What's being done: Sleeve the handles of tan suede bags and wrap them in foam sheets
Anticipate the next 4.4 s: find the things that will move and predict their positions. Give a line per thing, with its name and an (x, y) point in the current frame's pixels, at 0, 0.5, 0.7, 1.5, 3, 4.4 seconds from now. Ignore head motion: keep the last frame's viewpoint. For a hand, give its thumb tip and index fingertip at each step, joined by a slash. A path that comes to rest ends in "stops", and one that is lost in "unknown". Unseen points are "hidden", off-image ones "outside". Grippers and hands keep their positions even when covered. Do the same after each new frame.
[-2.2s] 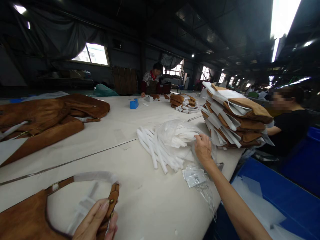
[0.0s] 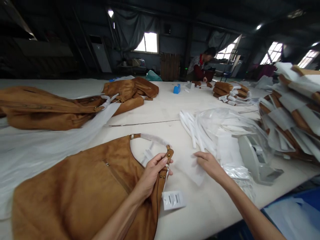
tan suede shoulder bag: (93, 193) (96, 179) (97, 180) (99, 192) (98, 190) (97, 188)
small white foam sheet: (191, 167) (178, 167) (177, 167) (169, 159) (171, 155) (168, 163)
left hand: (170, 158)/(170, 159) (170, 159)/(170, 156) (171, 160)/(169, 155) (165, 147)/(163, 150) (172, 154)/(168, 151) (170, 153)/(173, 158)
right hand: (199, 161)/(192, 160) (179, 160)/(171, 157) (177, 153)/(171, 153) (171, 149)/(171, 150) (177, 160)/(176, 154) (165, 162)/(163, 166)

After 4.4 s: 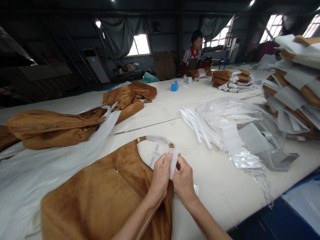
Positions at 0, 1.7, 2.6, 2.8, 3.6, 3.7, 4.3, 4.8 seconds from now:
tan suede shoulder bag: (107, 197) (157, 164) (156, 170) (147, 171) (117, 193) (117, 191) (118, 190) (120, 185)
small white foam sheet: (174, 163) (188, 164) (185, 165) (185, 166) (186, 170) (186, 170) (189, 170) (184, 170)
piece of clear tape: hidden (291, 148) (302, 169) (296, 175) (189, 170) (189, 170) (191, 170) hidden
left hand: (174, 153)/(178, 157) (190, 159)/(188, 166) (187, 162)/(186, 163) (187, 163)/(187, 165) (188, 166)/(190, 173) (188, 166)/(190, 173) (187, 167)/(188, 175) (187, 166)/(189, 169)
right hand: (171, 162)/(170, 166) (295, 141)/(293, 144) (299, 160)/(305, 166) (294, 166)/(303, 175) (190, 170)/(196, 175) (189, 169)/(196, 175) (191, 169)/(198, 175) (189, 171)/(192, 175)

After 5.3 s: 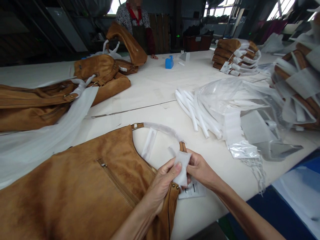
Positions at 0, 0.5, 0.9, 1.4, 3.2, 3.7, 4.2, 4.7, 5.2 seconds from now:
tan suede shoulder bag: (93, 190) (83, 208) (90, 217) (104, 201) hidden hidden hidden (96, 238) (100, 229)
small white foam sheet: (182, 167) (181, 165) (182, 167) (188, 162) hidden hidden hidden (185, 173) (182, 174)
small white foam sheet: (233, 127) (233, 127) (233, 127) (233, 127) (233, 127) (231, 128) (257, 121) (142, 166) (128, 159)
left hand: (182, 163)/(185, 158) (183, 164)/(177, 151) (153, 145)/(155, 139) (128, 126)/(125, 127) unknown
right hand: (177, 166)/(180, 163) (189, 161)/(182, 165) (181, 165)/(177, 161) (189, 162)/(187, 155) (245, 146)/(241, 143) (232, 133)/(238, 128) (257, 127)/(266, 127) (142, 162)/(141, 155) (132, 155)/(136, 139)

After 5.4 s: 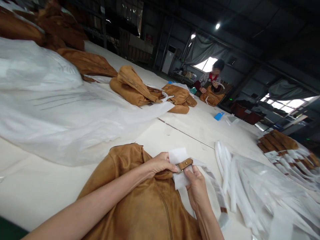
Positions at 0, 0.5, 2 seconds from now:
left hand: (181, 173)/(183, 164) (180, 174)/(182, 170) (178, 171)/(180, 174)
right hand: (185, 168)/(185, 158) (188, 182)/(185, 177) (189, 174)/(184, 176)

